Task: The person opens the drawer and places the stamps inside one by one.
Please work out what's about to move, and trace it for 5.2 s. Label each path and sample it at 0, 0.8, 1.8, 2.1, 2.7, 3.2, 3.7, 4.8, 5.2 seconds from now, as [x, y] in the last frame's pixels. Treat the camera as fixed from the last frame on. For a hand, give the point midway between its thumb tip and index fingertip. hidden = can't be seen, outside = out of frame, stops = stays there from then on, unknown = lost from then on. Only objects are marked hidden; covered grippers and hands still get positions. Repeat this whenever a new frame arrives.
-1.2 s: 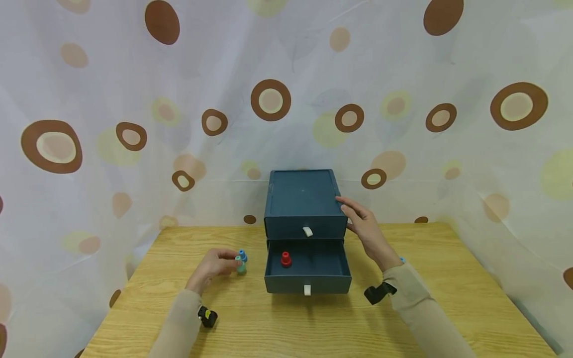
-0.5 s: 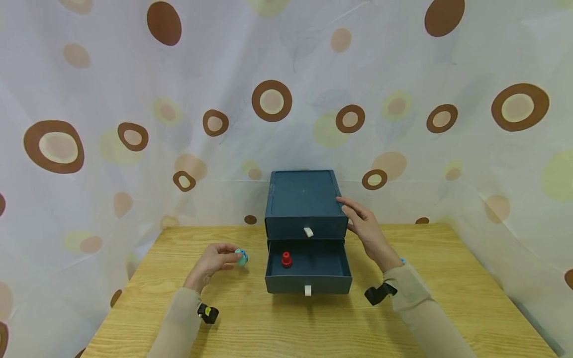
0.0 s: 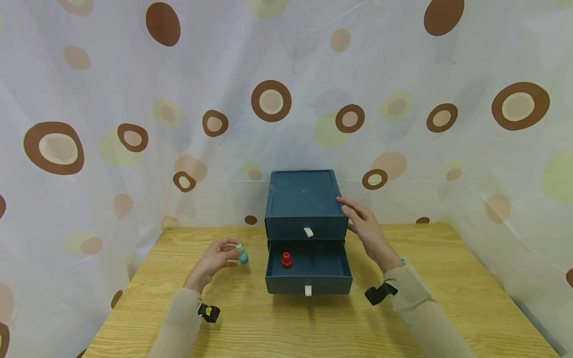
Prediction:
mint green stamp: [242, 253] [245, 244] [262, 239] [269, 241] [281, 244] [292, 245] [298, 248] [304, 251] [305, 254]
left hand: [251, 244] [257, 236] [274, 235] [280, 236] [291, 239] [301, 240] [308, 242] [313, 245] [314, 249]

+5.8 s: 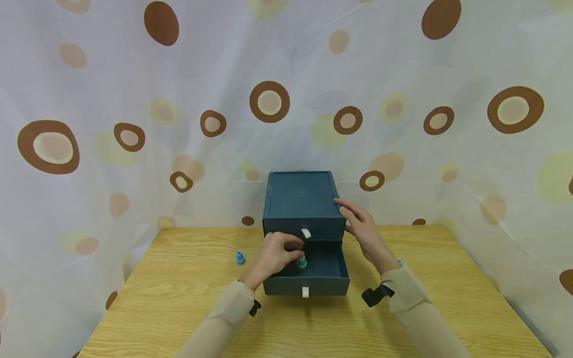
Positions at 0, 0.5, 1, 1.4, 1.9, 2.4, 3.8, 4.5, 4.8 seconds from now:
left hand: [310, 246] [301, 241] [283, 235] [274, 233] [265, 233] [257, 234] [250, 247] [252, 247] [255, 242]

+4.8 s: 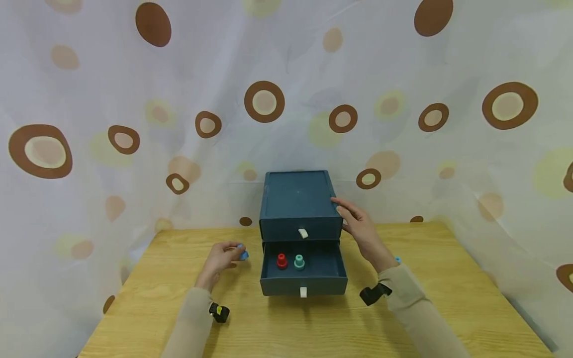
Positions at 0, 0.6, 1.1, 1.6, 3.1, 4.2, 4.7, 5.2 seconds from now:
blue stamp: [243, 253] [244, 246] [246, 240] [250, 239] [296, 248] [312, 256] [313, 257] [314, 261]
left hand: [252, 243] [256, 238] [258, 235] [262, 232] [306, 243] [321, 253] [322, 253] [319, 250]

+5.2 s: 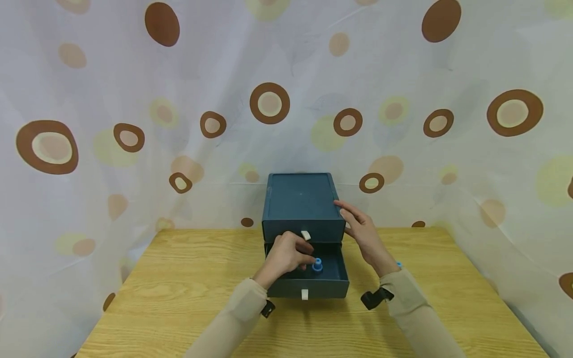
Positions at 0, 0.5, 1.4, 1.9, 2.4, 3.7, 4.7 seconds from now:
dark blue drawer with white tab: [305, 281] [305, 281] [305, 281] [305, 281] [310, 283] [305, 272] [304, 254]
left hand: [321, 252] [314, 250] [311, 269] [317, 285] [319, 293] [315, 281] [313, 260]

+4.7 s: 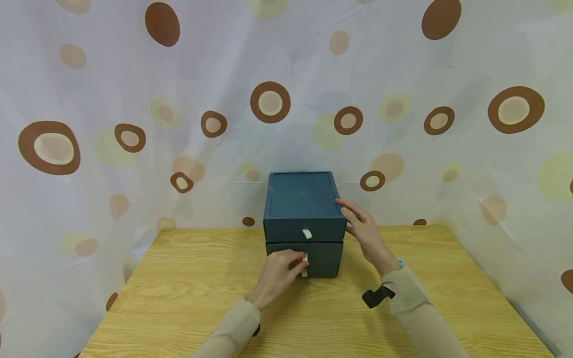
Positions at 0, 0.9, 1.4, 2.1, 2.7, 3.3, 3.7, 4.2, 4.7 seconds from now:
left hand: [314, 258] [306, 249] [294, 238] [276, 222] [278, 208] stops
right hand: [344, 203] [350, 213] [348, 235] [334, 257] [316, 267] [309, 270] [307, 269] [307, 272] [307, 280]

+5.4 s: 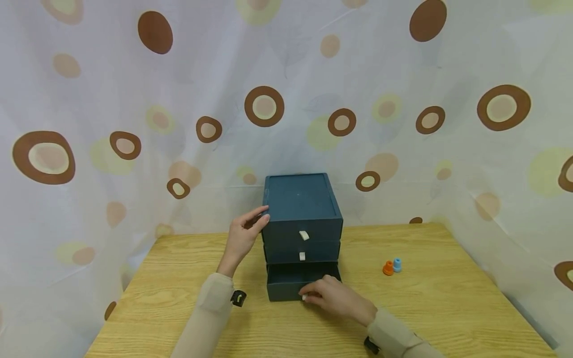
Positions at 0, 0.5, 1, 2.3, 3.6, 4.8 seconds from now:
right hand: [307, 293] [308, 300] [308, 304] [342, 255] [396, 238] [395, 259]

